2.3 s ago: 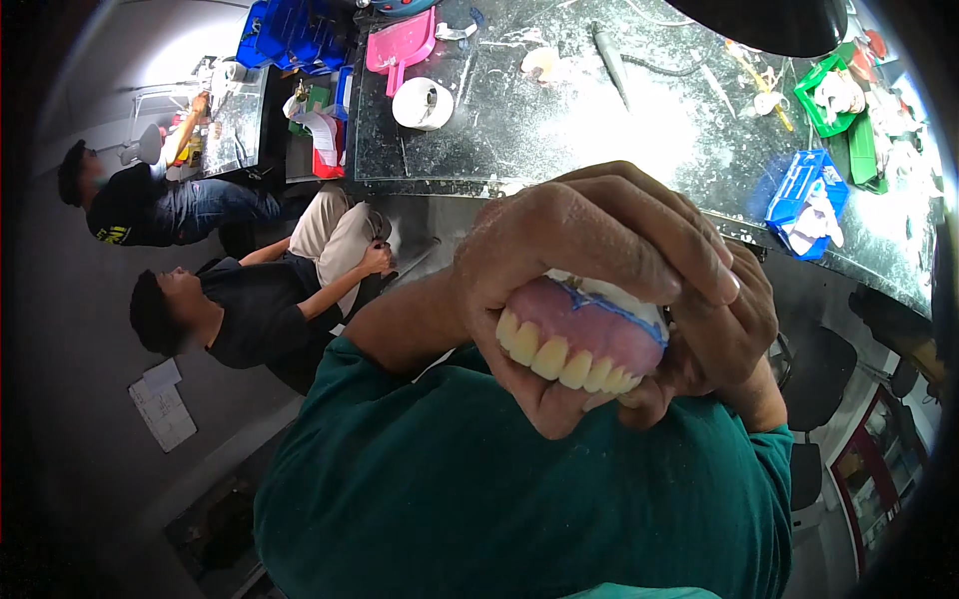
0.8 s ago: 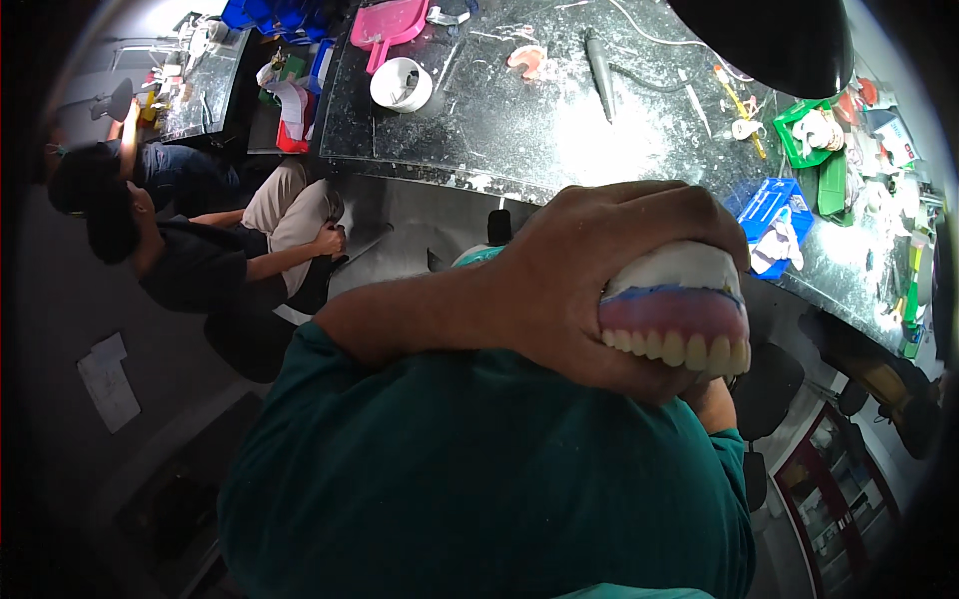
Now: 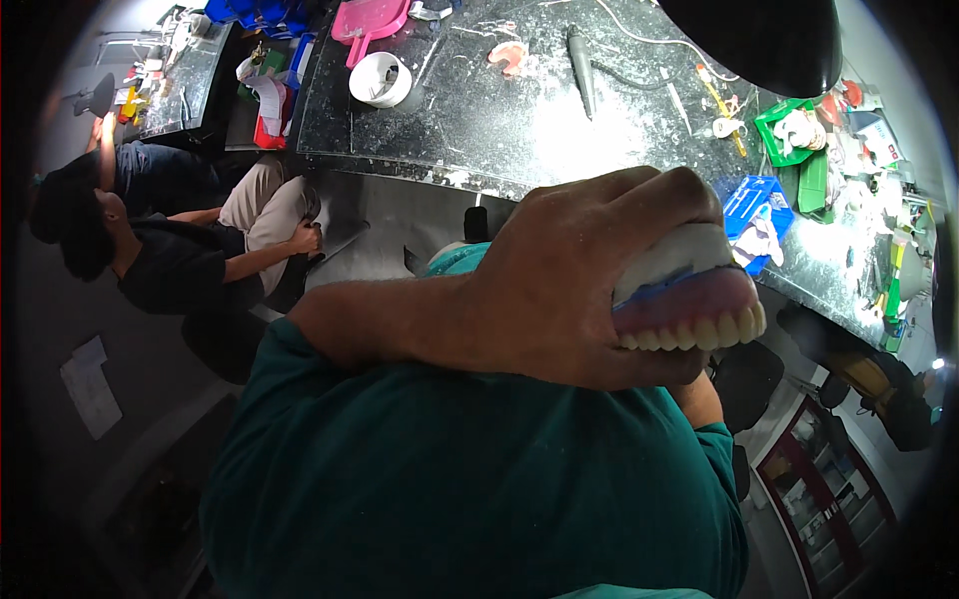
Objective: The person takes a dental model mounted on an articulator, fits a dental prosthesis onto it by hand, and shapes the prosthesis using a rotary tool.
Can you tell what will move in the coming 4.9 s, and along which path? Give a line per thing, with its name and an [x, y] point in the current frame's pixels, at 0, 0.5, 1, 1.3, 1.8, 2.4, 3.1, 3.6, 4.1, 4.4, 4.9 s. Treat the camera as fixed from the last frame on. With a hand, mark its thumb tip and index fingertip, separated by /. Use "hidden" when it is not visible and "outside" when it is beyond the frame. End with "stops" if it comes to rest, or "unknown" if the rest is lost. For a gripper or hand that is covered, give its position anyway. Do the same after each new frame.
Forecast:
metal articulator with dental models: [674, 258] [665, 276] [583, 223] [639, 230] [636, 242] [607, 251] [663, 279] [671, 325] [670, 322] [661, 304] [578, 162]
pink full upper denture: [689, 314] [674, 335] [598, 108] [631, 111] [629, 105] [652, 110] [650, 115] [676, 126] [673, 117] [667, 113] [575, 122]
left hand: [673, 351]/[710, 217] [659, 366]/[708, 228] [645, 157]/[642, 141] [598, 71]/[640, 126] [612, 105]/[629, 122] [575, 83]/[656, 94] [661, 134]/[665, 154] [692, 199]/[664, 142] [675, 189]/[660, 139] [674, 177]/[656, 138] [536, 105]/[589, 125]
right hand: [577, 268]/[545, 313] [597, 296]/[639, 233] [641, 175]/[615, 142] [673, 131]/[607, 150] [690, 129]/[619, 162] [676, 219]/[716, 185] [634, 220]/[695, 170] [639, 237]/[703, 201] [636, 238]/[701, 200] [642, 228]/[715, 168] [601, 271]/[659, 176]

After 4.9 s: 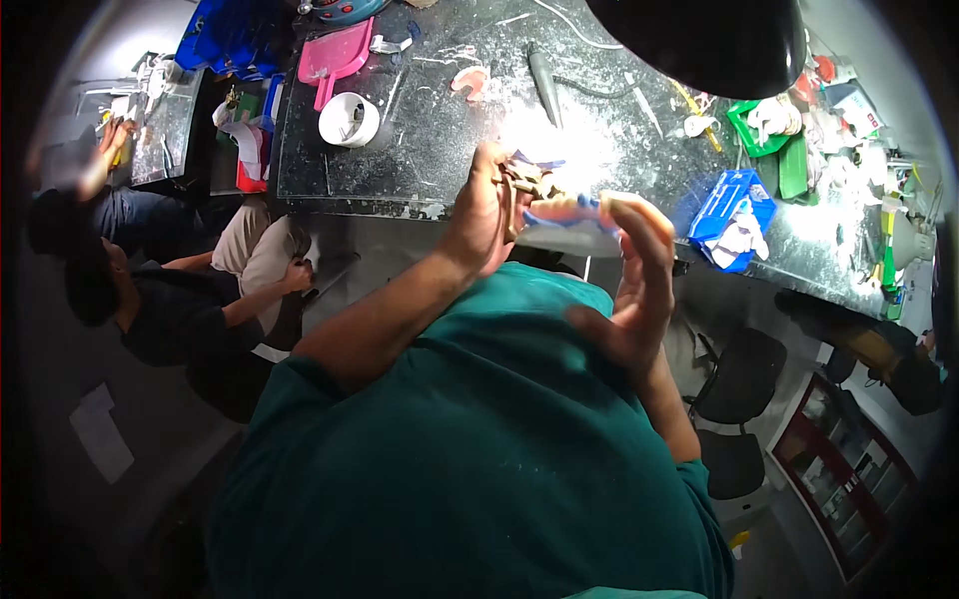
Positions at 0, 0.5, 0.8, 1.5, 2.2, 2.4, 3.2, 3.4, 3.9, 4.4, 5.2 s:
metal articulator with dental models: [542, 195] [572, 224] [575, 228] [587, 284] [574, 289] [573, 288] [575, 285] [576, 281] [582, 270] [621, 230] [650, 232]
pink full upper denture: [539, 150] [572, 166] [575, 168] [565, 216] [568, 225] [568, 225] [570, 220] [570, 217] [550, 205] [550, 196] [561, 224]
left hand: [499, 137]/[554, 150] [528, 153]/[590, 187] [532, 150]/[588, 172] [578, 203]/[601, 221] [584, 202]/[604, 237] [584, 203]/[603, 230] [583, 197]/[603, 221] [582, 195]/[601, 220] [555, 171]/[582, 184] [542, 152]/[575, 165] [575, 190]/[599, 216]
right hand: [570, 304]/[622, 204] [581, 287]/[613, 250] [590, 293]/[613, 262] [658, 356]/[661, 331] [560, 377]/[595, 345] [551, 379]/[592, 348] [550, 384]/[597, 365] [546, 384]/[585, 361] [558, 377]/[606, 349] [613, 271]/[706, 192] [689, 249]/[743, 134]

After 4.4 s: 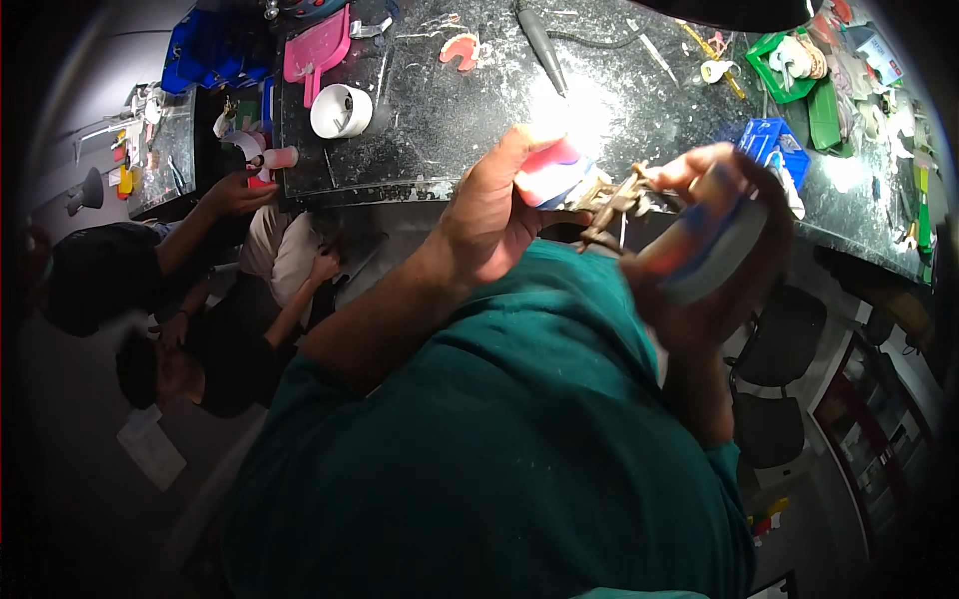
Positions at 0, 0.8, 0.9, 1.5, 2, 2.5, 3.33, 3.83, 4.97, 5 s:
metal articulator with dental models: [626, 202] [658, 205] [657, 204] [659, 208] [664, 216] [658, 330] [664, 354] [678, 284] [681, 235] [683, 236]
pink full upper denture: [547, 168] [557, 200] [556, 200] [555, 209] [559, 214] [550, 277] [560, 297] [564, 248] [573, 234] [575, 234]
left hand: [530, 120]/[573, 129] [567, 161]/[602, 186] [564, 161]/[600, 183] [563, 164]/[598, 190] [571, 168]/[604, 194] [571, 200]/[640, 270] [585, 228]/[639, 273] [579, 177]/[628, 245] [590, 188]/[621, 248] [594, 191]/[620, 247]
right hand: [615, 256]/[722, 152] [702, 230]/[762, 76] [701, 226]/[759, 73] [710, 217]/[757, 68] [700, 259]/[764, 78] [645, 448]/[763, 468] [626, 467]/[714, 548] [678, 383]/[812, 276] [742, 268]/[776, 131] [736, 273]/[779, 132]

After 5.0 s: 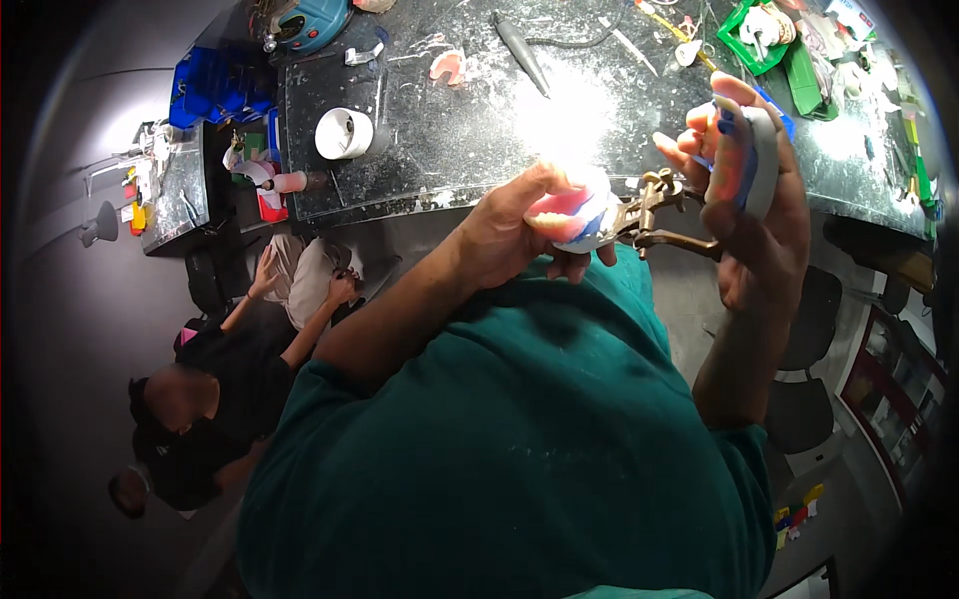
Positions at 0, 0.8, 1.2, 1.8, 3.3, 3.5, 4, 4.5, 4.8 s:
metal articulator with dental models: [656, 195] [649, 207] [650, 208] [648, 200] [597, 278] [586, 289] stops
pink full upper denture: [559, 213] [555, 223] [556, 226] [552, 225] [550, 186] [562, 190] [576, 208] stops
left hand: [569, 169]/[605, 220] [578, 186]/[596, 214] [583, 194]/[600, 213] [582, 185]/[589, 219] [525, 121]/[582, 157] [540, 117]/[581, 167] [552, 120]/[583, 181] [569, 127]/[587, 184] [568, 130]/[587, 145]
right hand: [704, 210]/[730, 81] [683, 247]/[719, 71] [691, 236]/[721, 71] [684, 238]/[721, 63] [654, 169]/[615, 168] [595, 176]/[589, 197] [587, 195]/[584, 230] [586, 201]/[587, 244] [589, 203]/[591, 239]

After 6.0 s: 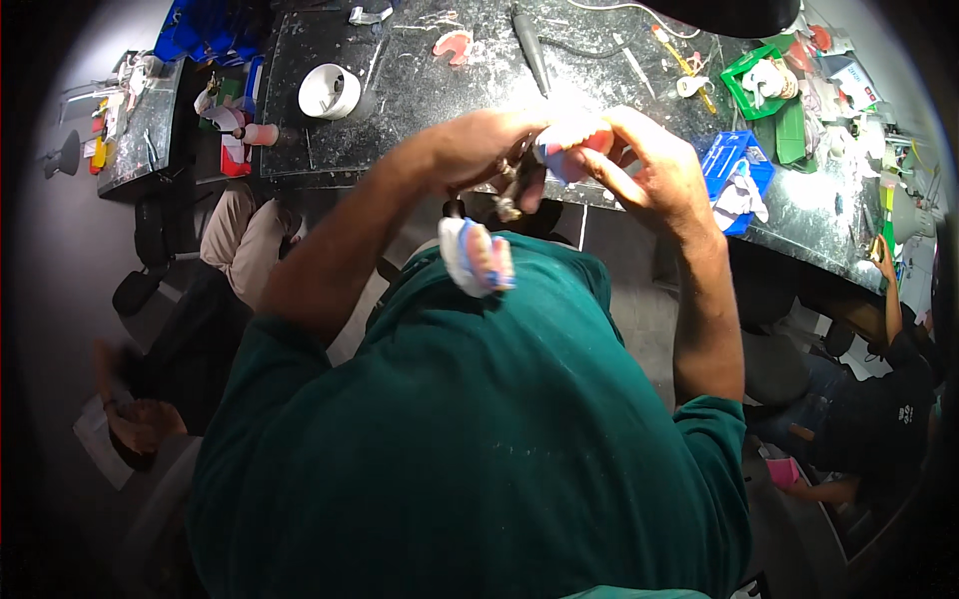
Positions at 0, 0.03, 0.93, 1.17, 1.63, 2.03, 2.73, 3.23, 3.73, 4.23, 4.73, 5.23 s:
metal articulator with dental models: [506, 195] [499, 194] [530, 145] [525, 170] [515, 209] [525, 238] [522, 241] [489, 249] [458, 177] [463, 153] [470, 140] [471, 135]
pink full upper denture: [578, 144] [578, 147] [575, 168] [572, 189] [559, 231] [571, 249] [562, 254] [596, 257] [568, 232] [572, 236] [605, 228] [599, 208]
left hand: [559, 111]/[559, 170] [561, 117]/[552, 173] [549, 167]/[530, 127] [532, 222]/[533, 126] [518, 252]/[536, 181] [535, 275]/[552, 212] [531, 280]/[551, 227] [506, 284]/[513, 216] [380, 107]/[453, 118] [432, 102]/[450, 101] [454, 91]/[451, 99] [457, 94]/[439, 91]
right hand: [586, 149]/[597, 130] [587, 152]/[599, 128] [606, 145]/[584, 127] [596, 160]/[565, 129] [552, 218]/[535, 159] [564, 230]/[544, 191] [550, 230]/[536, 201] [609, 225]/[598, 205] [608, 217]/[569, 180] [621, 235]/[587, 175] [654, 237]/[626, 174] [638, 228]/[624, 159]

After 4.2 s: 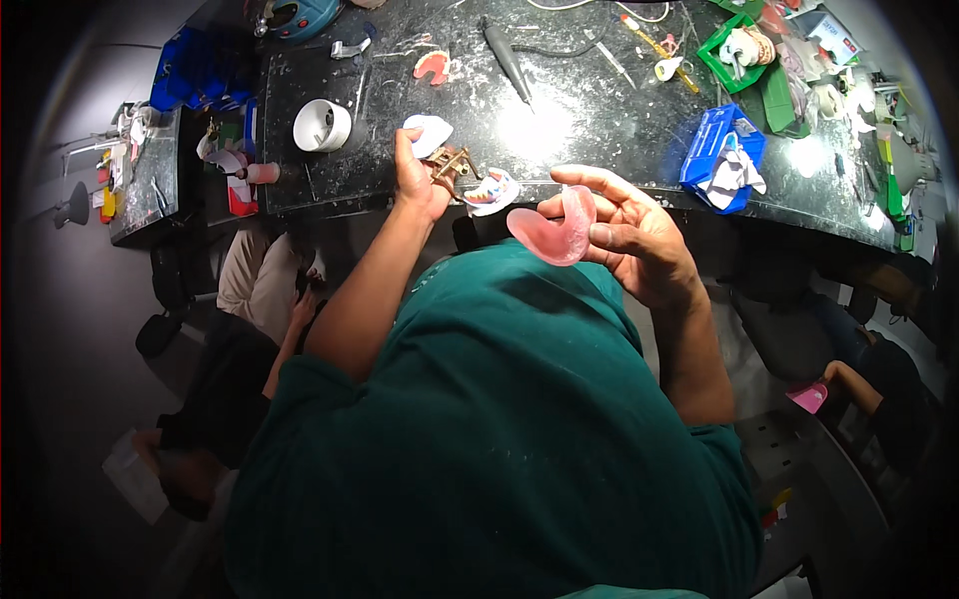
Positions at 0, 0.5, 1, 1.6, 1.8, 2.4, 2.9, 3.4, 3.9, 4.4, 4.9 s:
metal articulator with dental models: [454, 169] [462, 156] [462, 151] [440, 119] stops
pink full upper denture: [556, 232] [586, 220] [578, 201] [536, 155] [521, 160] [518, 164] [515, 175] [529, 210] [632, 218] [675, 210] [595, 219]
left hand: [417, 125]/[435, 122] [439, 111]/[439, 119] [442, 113]/[425, 114] [504, 168]/[507, 131] [487, 175]/[494, 144] [484, 182]/[493, 153] [491, 172]/[488, 138] [533, 233]/[515, 163] [610, 193]/[611, 154] [656, 195]/[652, 160] [573, 218]/[574, 172]
right hand: [601, 224]/[564, 171] [633, 220]/[601, 164] [616, 214]/[598, 150] [566, 184]/[584, 127] [563, 189]/[580, 138] [560, 192]/[585, 142] [571, 185]/[564, 149] [572, 189]/[568, 157] [657, 197]/[636, 175] [700, 184]/[664, 173] [604, 182]/[581, 176]

